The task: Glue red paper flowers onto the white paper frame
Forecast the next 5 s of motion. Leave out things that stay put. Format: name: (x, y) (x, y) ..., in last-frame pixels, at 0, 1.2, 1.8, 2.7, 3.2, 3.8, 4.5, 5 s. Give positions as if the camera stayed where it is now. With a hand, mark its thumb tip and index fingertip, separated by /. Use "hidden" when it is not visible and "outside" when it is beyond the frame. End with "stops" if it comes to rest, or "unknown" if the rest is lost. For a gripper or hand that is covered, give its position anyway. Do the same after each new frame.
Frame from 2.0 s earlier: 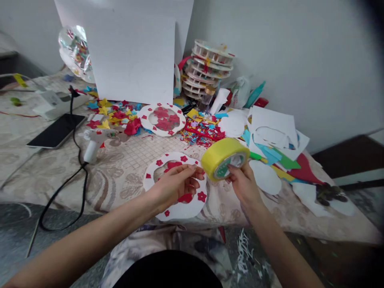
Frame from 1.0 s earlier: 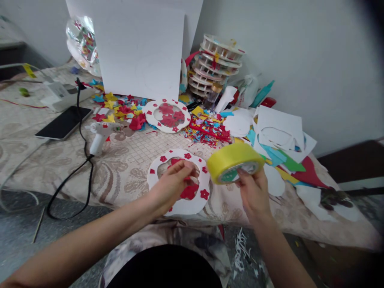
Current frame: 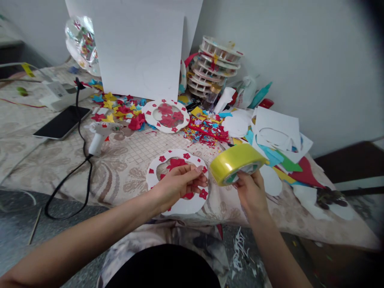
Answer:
yellow tape roll: (238, 164) (232, 163) (230, 162) (228, 162) (225, 161) (224, 161) (221, 161) (215, 158)
left hand: (204, 169)/(202, 176) (146, 143)/(147, 149) (149, 152)/(147, 150) (142, 149)/(141, 153) (141, 153)/(141, 149) (141, 155)/(141, 153) (134, 150)/(139, 151) (121, 157)/(120, 160)
right hand: (237, 170)/(242, 165) (233, 170)/(238, 163) (230, 169)/(236, 161) (229, 169)/(234, 161) (227, 168)/(232, 160) (225, 167)/(231, 160) (222, 166)/(228, 159) (217, 164)/(223, 158)

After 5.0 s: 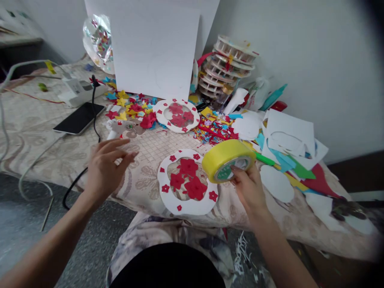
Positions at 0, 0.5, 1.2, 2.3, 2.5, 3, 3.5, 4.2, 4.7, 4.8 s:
yellow tape roll: (229, 161) (222, 157) (218, 160) (227, 157) (226, 157) (225, 158) (226, 159) (250, 138) (240, 150) (241, 149)
left hand: (136, 155)/(135, 157) (188, 162)/(192, 168) (196, 166)/(192, 174) (198, 161)/(201, 171) (199, 162)/(199, 171) (200, 165)/(197, 173) (201, 169)/(194, 173) (197, 151)/(200, 148) (188, 150)/(187, 152) (189, 147)/(186, 151)
right hand: (231, 167)/(237, 161) (224, 164)/(230, 158) (222, 167)/(227, 157) (229, 164)/(235, 156) (228, 164)/(233, 155) (227, 165)/(232, 157) (230, 164)/(238, 152) (258, 145)/(266, 120) (246, 153)/(247, 135) (247, 151)/(248, 132)

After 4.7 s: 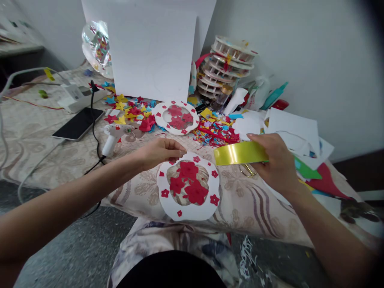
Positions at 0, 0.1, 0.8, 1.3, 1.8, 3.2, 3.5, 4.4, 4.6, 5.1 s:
yellow tape roll: (241, 153) (242, 151) (239, 160) (242, 167) (245, 165) (234, 162) (232, 164) (229, 167) stops
left hand: (187, 154)/(186, 155) (188, 151)/(185, 155) (180, 146)/(173, 151) (182, 145)/(175, 150) (180, 148)/(175, 151) (179, 150)/(176, 153) (179, 151)/(176, 153) (181, 154)/(176, 154) (181, 154)/(176, 153) (181, 154)/(177, 145)
right hand: (247, 155)/(247, 137) (248, 153)/(249, 134) (250, 163)/(233, 152) (249, 173)/(250, 161) (250, 170)/(248, 160) (243, 166)/(237, 162) (243, 166)/(236, 166) (241, 168)/(235, 170) stops

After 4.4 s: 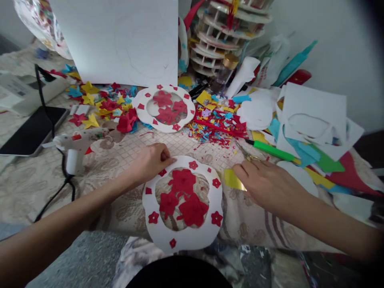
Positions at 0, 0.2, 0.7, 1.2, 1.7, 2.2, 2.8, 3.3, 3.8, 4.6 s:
yellow tape roll: (236, 179) (237, 179) (235, 178) (233, 177) (235, 178) (235, 176) (236, 173) (243, 174) (250, 170) (250, 170)
left hand: (173, 160)/(167, 159) (173, 160)/(167, 159) (172, 161)/(167, 149) (227, 208)/(221, 176) (200, 202)/(197, 170) (182, 194)/(181, 165) (219, 212)/(216, 177) (204, 180)/(225, 183) (212, 187)/(240, 200) (229, 209)/(260, 220)
right hand: (251, 176)/(243, 179) (252, 177)/(245, 180) (250, 177)/(244, 180) (246, 179)/(241, 180) (251, 181)/(244, 182) (251, 182)/(244, 180) (244, 183)/(235, 172) (244, 191)/(238, 160) (249, 208)/(238, 200) (270, 222)/(269, 224)

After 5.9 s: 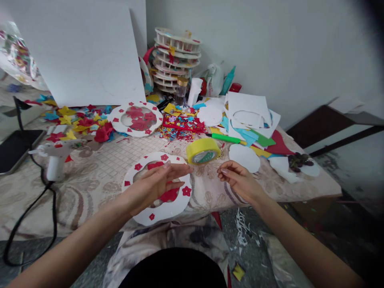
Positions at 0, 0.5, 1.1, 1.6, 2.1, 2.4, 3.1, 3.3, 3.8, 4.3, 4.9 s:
left hand: (171, 163)/(187, 169) (182, 173)/(195, 177) (215, 183)/(214, 177) (219, 176)/(217, 175) (221, 177)/(219, 181) (217, 177)/(218, 177) (212, 173)/(217, 175) (211, 175)/(217, 175) (217, 173)/(215, 175) (215, 175)/(214, 178) (215, 182)/(215, 184)
right hand: (223, 170)/(223, 170) (226, 172)/(227, 172) (229, 173)/(223, 172) (228, 177)/(220, 173) (224, 179)/(216, 173) (224, 184)/(214, 173) (223, 181)/(216, 171) unknown

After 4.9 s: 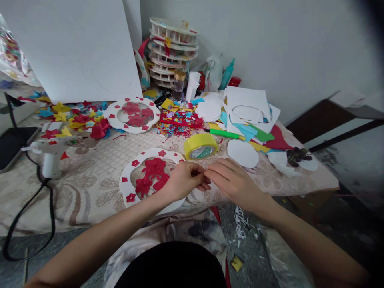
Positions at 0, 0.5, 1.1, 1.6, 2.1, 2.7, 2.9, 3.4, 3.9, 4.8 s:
left hand: (212, 177)/(212, 179) (206, 171)/(211, 172) (207, 174)/(215, 171) (201, 171)/(207, 169) (177, 159)/(182, 157) (170, 162)/(179, 158) (168, 164)/(178, 158) (168, 166)/(177, 162) (170, 165)/(178, 161) (174, 168)/(181, 160)
right hand: (210, 178)/(204, 179) (214, 169)/(206, 167) (218, 160)/(217, 166) (221, 162)/(219, 156) (226, 156)/(224, 158) (209, 153)/(210, 134) (209, 153)/(208, 137) (215, 148)/(215, 144) (226, 149)/(225, 146) (226, 148)/(228, 147)

